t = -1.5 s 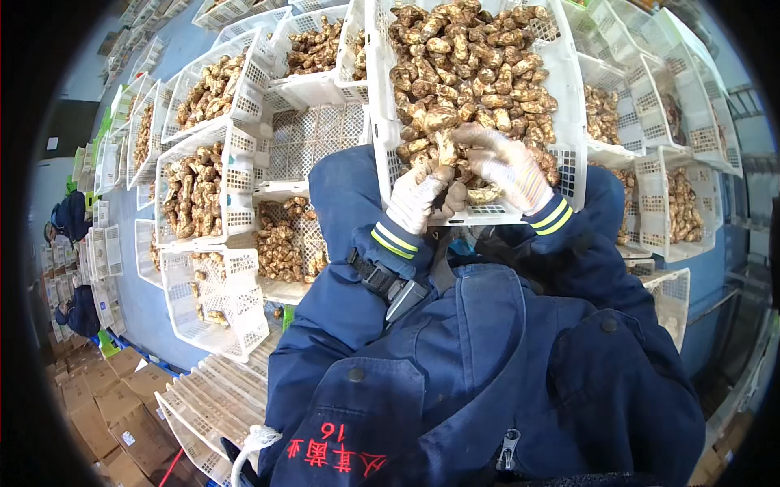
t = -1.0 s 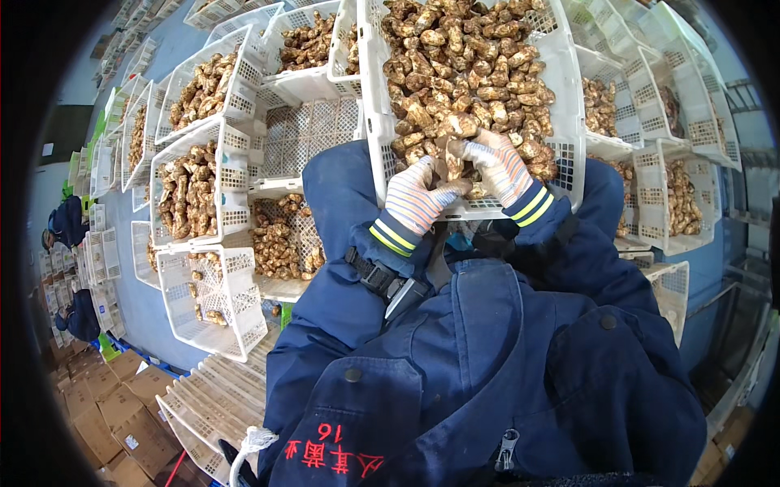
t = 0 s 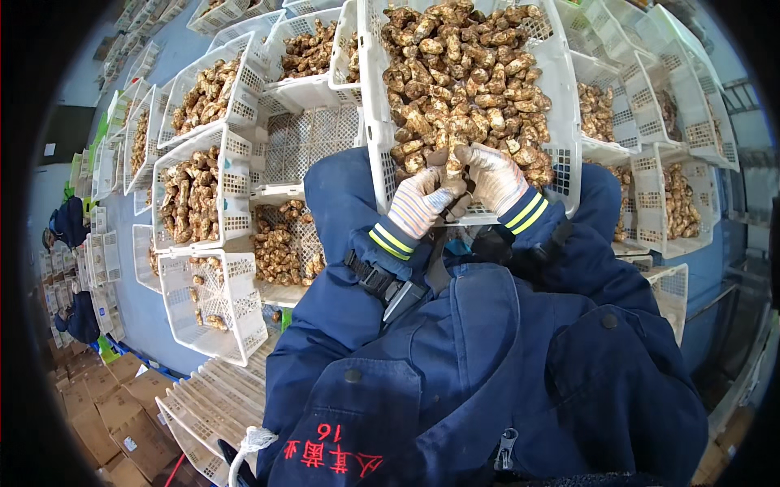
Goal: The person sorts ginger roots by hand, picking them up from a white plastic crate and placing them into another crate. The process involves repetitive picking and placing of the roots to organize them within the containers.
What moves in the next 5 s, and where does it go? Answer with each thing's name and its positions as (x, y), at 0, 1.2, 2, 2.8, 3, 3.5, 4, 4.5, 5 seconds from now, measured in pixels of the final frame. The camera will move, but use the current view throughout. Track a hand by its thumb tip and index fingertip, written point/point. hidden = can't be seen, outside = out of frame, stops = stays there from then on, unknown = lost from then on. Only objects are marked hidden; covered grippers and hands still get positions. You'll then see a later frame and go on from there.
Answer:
brown mushroom-shaped root: (457, 151) (645, 170) (593, 218) hidden hidden hidden hidden hidden hidden
left hand: (460, 184)/(463, 183) (430, 184)/(433, 183) (434, 177)/(437, 177) (428, 180)/(429, 179) (428, 184)/(429, 180) (426, 178)/(425, 176) (417, 172)/(415, 170) (432, 186)/(435, 189) (440, 168)/(448, 181)
right hand: (458, 152)/(445, 158) (651, 160)/(642, 161) (597, 207)/(589, 209) (693, 135)/(677, 128) (653, 115)/(640, 107) (484, 161)/(485, 157) (482, 165)/(480, 159) (496, 156)/(493, 151) (444, 38)/(444, 12)

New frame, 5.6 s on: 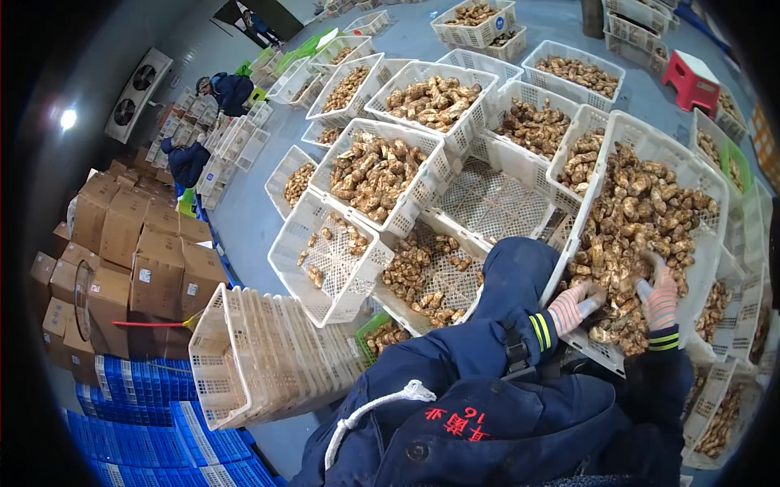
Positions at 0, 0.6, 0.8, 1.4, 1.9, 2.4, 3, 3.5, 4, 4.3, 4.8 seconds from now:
brown mushroom-shaped root: (622, 287) (610, 303) (610, 304) (600, 300) (597, 289) (601, 299) (613, 296) (612, 294) (609, 304) (719, 366) hidden
left hand: (601, 300)/(603, 291) (603, 307)/(607, 317) (605, 302)/(600, 325) (606, 321)/(609, 292) (603, 301)/(603, 280) (601, 309)/(600, 286) (598, 313)/(599, 318) (593, 317)/(590, 318) (591, 309)/(588, 306) (590, 311)/(594, 305) (588, 310)/(586, 304)
right hand: (640, 282)/(646, 254) (619, 305)/(608, 297) (617, 300)/(610, 306) (593, 324)/(605, 306) (598, 319)/(593, 309) (623, 306)/(633, 279) (635, 306)/(628, 276) (614, 306)/(608, 295) (611, 312)/(612, 304) (715, 372)/(726, 370) (672, 256)/(678, 242)

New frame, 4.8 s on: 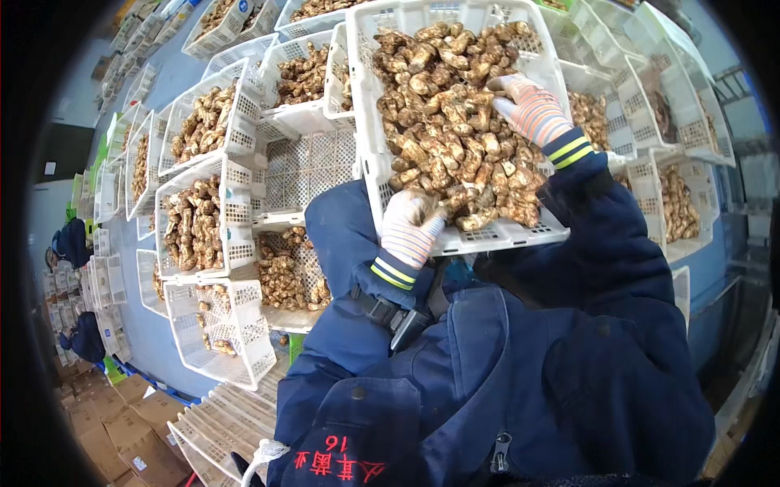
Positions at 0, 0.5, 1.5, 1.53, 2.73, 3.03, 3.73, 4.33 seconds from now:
brown mushroom-shaped root: hidden (401, 66) (447, 172) (450, 171) (596, 175) (620, 112) hidden hidden
pale mushroom-shaped root: hidden hidden hidden hidden hidden hidden (521, 131) (459, 190)
left hand: (438, 211)/(431, 207) (447, 214)/(430, 175) (431, 198)/(438, 192) (432, 198)/(440, 193) (425, 197)/(436, 206) (428, 200)/(440, 207) (442, 201)/(451, 210) (435, 199)/(449, 202)
right hand: (498, 100)/(498, 83) (427, 75)/(409, 56) (489, 170)/(475, 160) (483, 174)/(469, 165) (610, 186)/(576, 162) (632, 118)/(609, 107) (534, 130)/(527, 117) (483, 173)/(470, 136)

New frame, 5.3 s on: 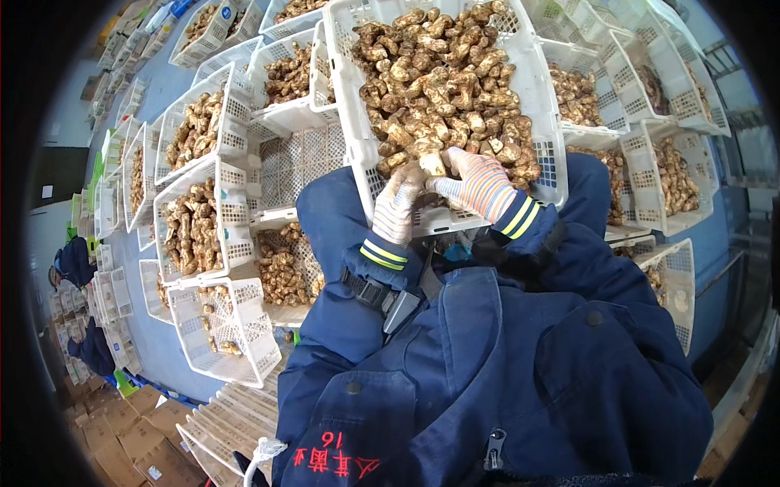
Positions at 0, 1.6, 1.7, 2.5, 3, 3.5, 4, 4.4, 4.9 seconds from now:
pale mushroom-shaped root: (430, 159) (286, 221) (285, 222) (282, 225) (310, 246) hidden hidden hidden hidden
left hand: (416, 175)/(425, 170) (293, 232)/(296, 219) (293, 233)/(295, 219) (281, 241)/(290, 229) (309, 255)/(316, 251) (313, 261)/(316, 261) (275, 208)/(278, 199) (257, 300)/(267, 310) (230, 328)/(232, 341)
right hand: (433, 186)/(446, 169) (502, 174)/(498, 156) (502, 174)/(498, 156) (503, 174)/(504, 151) (503, 174)/(502, 152) (496, 175)/(495, 156) (497, 175)/(500, 157) (538, 187)/(538, 181) (563, 225)/(563, 217)

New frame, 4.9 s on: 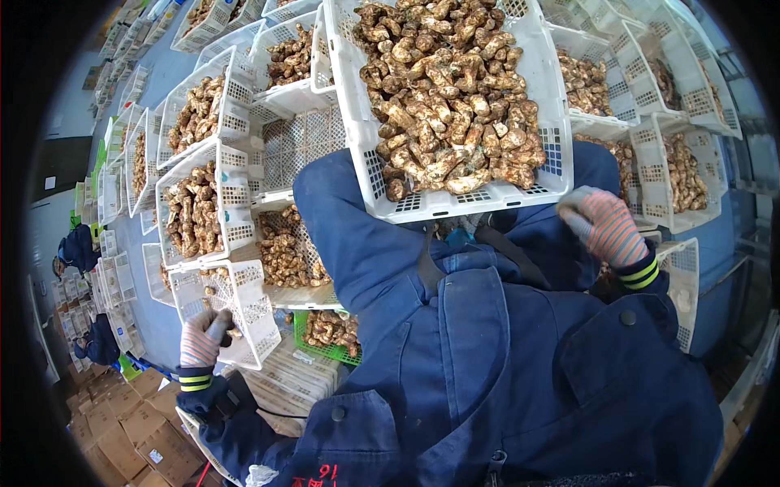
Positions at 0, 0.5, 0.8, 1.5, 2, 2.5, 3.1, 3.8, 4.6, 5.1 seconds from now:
thick pale root: (467, 183) (456, 184) (449, 180) (460, 178) (438, 150) (440, 145) (431, 141) (404, 141) (344, 152) (234, 300)
left hand: (226, 314)/(229, 328) (391, 147)/(404, 146) (393, 141)/(409, 144) (405, 144)/(416, 145) (430, 158)/(439, 136) (418, 150)/(427, 150) (410, 150)/(427, 144) (385, 142)/(416, 131) (303, 152)/(349, 127) (218, 301)/(222, 295)
right hand: (565, 214)/(565, 205) (472, 190)/(455, 179) (461, 200)/(451, 193) (484, 186)/(470, 178) (475, 148)/(457, 128) (455, 164)/(450, 141) (449, 175)/(449, 127) (462, 153)/(461, 127) (466, 157)/(458, 134) (489, 126)/(483, 107)

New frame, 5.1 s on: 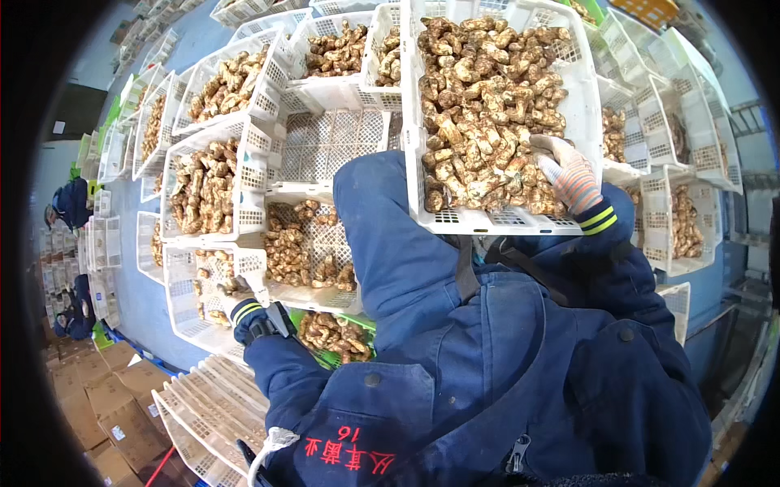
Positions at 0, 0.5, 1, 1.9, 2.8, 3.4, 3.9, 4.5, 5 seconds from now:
brown mushroom-shaped root: hidden (442, 123) (481, 141) (477, 165) (565, 156) hidden hidden hidden hidden
brown mushroom-shaped root: hidden hidden hidden hidden hidden hidden (450, 107) (453, 158) (470, 167)
left hand: (215, 283)/(221, 277) (210, 229)/(224, 198) (470, 181)/(489, 178) (487, 197)/(467, 168) (495, 210)/(500, 202) (492, 205)/(494, 207) (492, 200)/(496, 202) (469, 176)/(472, 168) (487, 197)/(471, 173)
right hand: (535, 157)/(531, 139) (452, 128)/(449, 105) (498, 134)/(493, 117) (481, 171)/(478, 167) (576, 148)/(562, 137) (457, 133)/(449, 122) (452, 127)/(453, 113) (482, 166)/(477, 166) (473, 168)/(475, 166)

